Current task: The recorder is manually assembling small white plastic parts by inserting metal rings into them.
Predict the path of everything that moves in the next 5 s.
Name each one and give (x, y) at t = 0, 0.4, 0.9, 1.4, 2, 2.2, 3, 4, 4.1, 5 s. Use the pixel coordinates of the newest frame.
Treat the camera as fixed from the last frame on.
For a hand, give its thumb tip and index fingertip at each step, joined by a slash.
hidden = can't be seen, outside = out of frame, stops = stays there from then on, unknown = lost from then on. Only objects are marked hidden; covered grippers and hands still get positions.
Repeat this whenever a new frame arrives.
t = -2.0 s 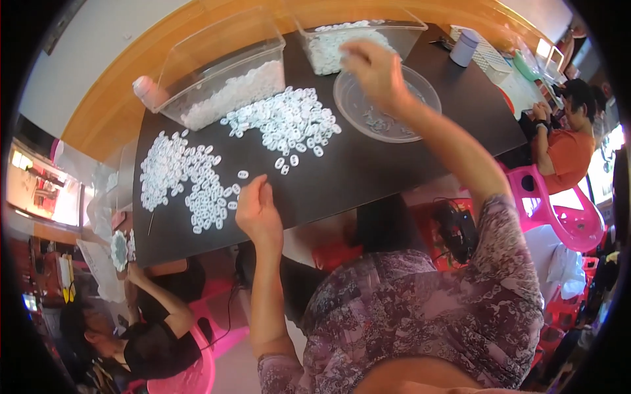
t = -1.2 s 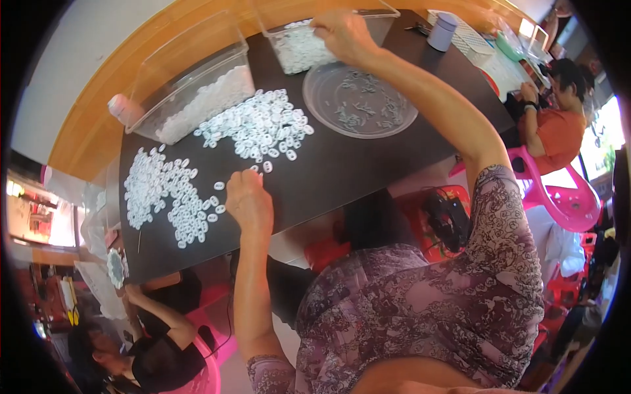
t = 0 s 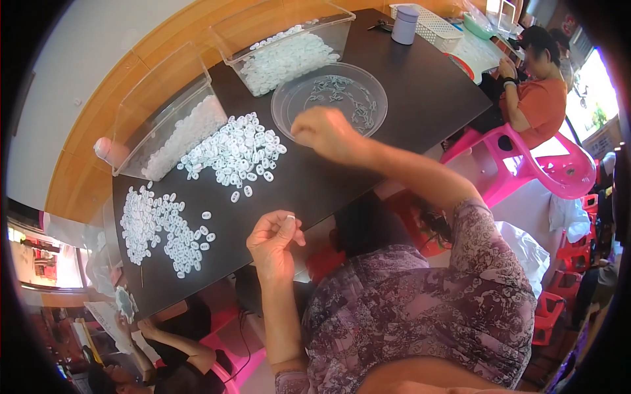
small white plastic insert: (291, 217) (284, 225) (274, 226) (272, 230) (269, 236) (269, 238) (265, 240) (263, 241) (264, 241) (253, 241)
small metal ring: hidden hidden hidden (271, 233) (269, 237) (267, 238) (263, 242) hidden hidden (252, 243)
left hand: (290, 217)/(290, 215) (282, 224)/(282, 223) (272, 229)/(271, 221) (267, 235)/(267, 227) (266, 242)/(265, 235) (264, 244)/(264, 237) (261, 246)/(262, 240) (259, 247)/(260, 242) (260, 248)/(261, 242) (247, 248)/(246, 241)
right hand: (300, 139)/(299, 138) (298, 114)/(302, 112) (299, 119)/(299, 116) (276, 232)/(274, 227) (274, 237)/(271, 229) (274, 237)/(270, 231) (269, 243)/(265, 236) (267, 241)/(270, 240) (265, 243)/(267, 240) (254, 187)/(256, 183)

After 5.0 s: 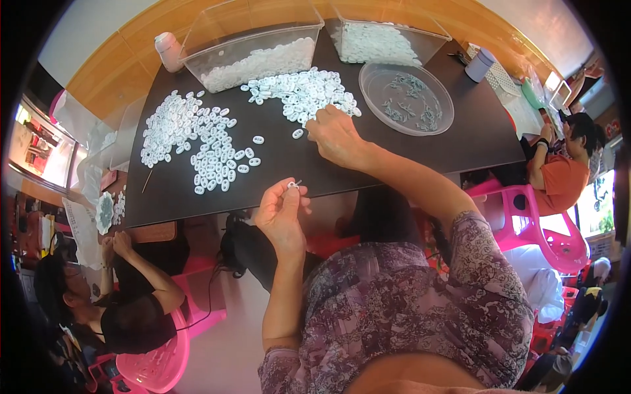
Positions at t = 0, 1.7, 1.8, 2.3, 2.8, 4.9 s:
right hand: (312, 136)/(316, 133) (308, 174)/(303, 172) (308, 175)/(302, 172) (308, 179)/(301, 177) (310, 177)/(303, 178) (308, 194)/(302, 178)

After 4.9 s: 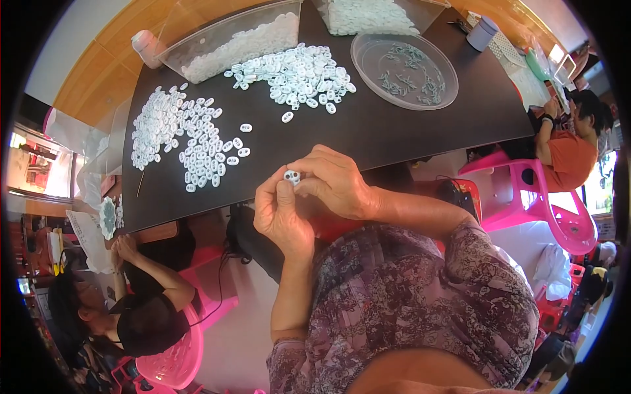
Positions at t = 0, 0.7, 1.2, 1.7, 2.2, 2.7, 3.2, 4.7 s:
small white plastic insert: (294, 181) (290, 182) (336, 87) hidden hidden hidden hidden hidden
white oval plastic shell: (292, 176) (290, 180) (336, 85) hidden hidden hidden hidden hidden
small white plastic insert: hidden hidden hidden hidden (284, 117) (284, 117) (287, 116) (294, 134)
left hand: (282, 183)/(283, 172) (281, 189)/(289, 185) (274, 131)/(272, 122) (250, 127)/(257, 115) (275, 119)/(279, 111) (278, 123)/(279, 110) (279, 123)/(284, 113) (292, 133)/(290, 130)
right hand: (300, 185)/(292, 168) (293, 189)/(294, 173) (343, 92)/(341, 80) outside outside (324, 91)/(320, 87) (328, 106)/(325, 105) (303, 136)/(302, 138)

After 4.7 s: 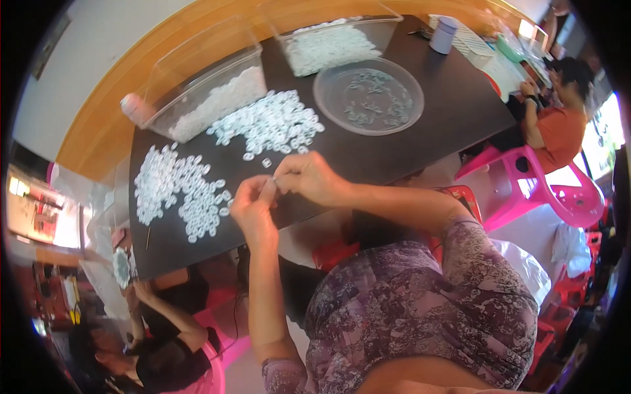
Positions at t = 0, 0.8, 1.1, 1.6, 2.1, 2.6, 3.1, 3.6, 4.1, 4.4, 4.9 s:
small white plastic insert: (273, 180) (294, 203) (298, 204) (308, 210) (302, 207) (294, 207) (289, 213) (289, 217) (290, 218) (282, 217) (279, 217)
small metal ring: hidden hidden hidden hidden hidden (299, 204) (294, 211) (294, 213) (290, 213) (287, 214) (281, 213)
left hand: (271, 180)/(269, 178) (284, 203)/(287, 201) (297, 204)/(297, 199) (304, 209)/(307, 205) (301, 208)/(302, 203) (293, 207)/(294, 201) (288, 213)/(292, 209) (288, 215)/(292, 213) (291, 217)/(294, 215) (282, 217)/(286, 214) (278, 216)/(282, 213)
right hand: (281, 182)/(281, 183) (373, 118)/(372, 117) (373, 106)/(369, 106) (361, 105)/(363, 105) (361, 104)/(360, 102) (307, 204)/(303, 200) (300, 208)/(300, 203) (301, 212)/(298, 206) (296, 217)/(295, 211) (294, 214)/(291, 211) (287, 210)/(290, 208)

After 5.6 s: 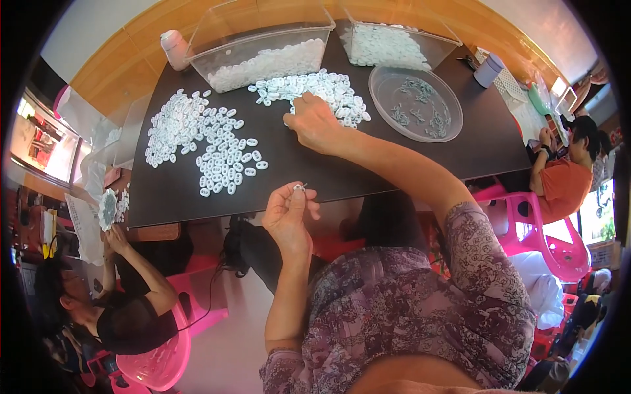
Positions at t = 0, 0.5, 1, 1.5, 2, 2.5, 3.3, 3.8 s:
white oval plastic shell: hidden hidden (297, 146) (309, 177) (310, 178) (317, 173) (315, 178) (314, 181)
right hand: (298, 124)/(294, 123) (300, 140)/(296, 139) (300, 148)/(300, 141) (315, 180)/(313, 172) (320, 180)/(316, 175) (325, 177)/(319, 168) unknown

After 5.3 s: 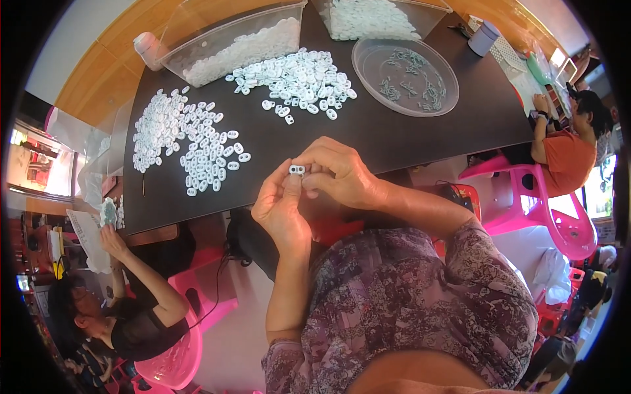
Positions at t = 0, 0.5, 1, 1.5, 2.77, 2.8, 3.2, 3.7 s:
white oval plastic shell: (297, 169) (302, 173) (300, 175) (295, 175) (292, 181) (295, 182) (289, 170) hidden
left hand: (296, 174)/(289, 162) (295, 178)/(291, 165) (296, 181)/(292, 169) (287, 182)/(288, 175) (282, 190)/(283, 180) (281, 189)/(283, 179) (288, 170)/(283, 160) (340, 57)/(339, 59)
right hand: (310, 176)/(299, 166) (311, 179)/(303, 164) (309, 183)/(302, 164) (305, 183)/(297, 165) (300, 187)/(296, 175) (301, 187)/(297, 175) (333, 172)/(328, 158) (363, 172)/(363, 164)

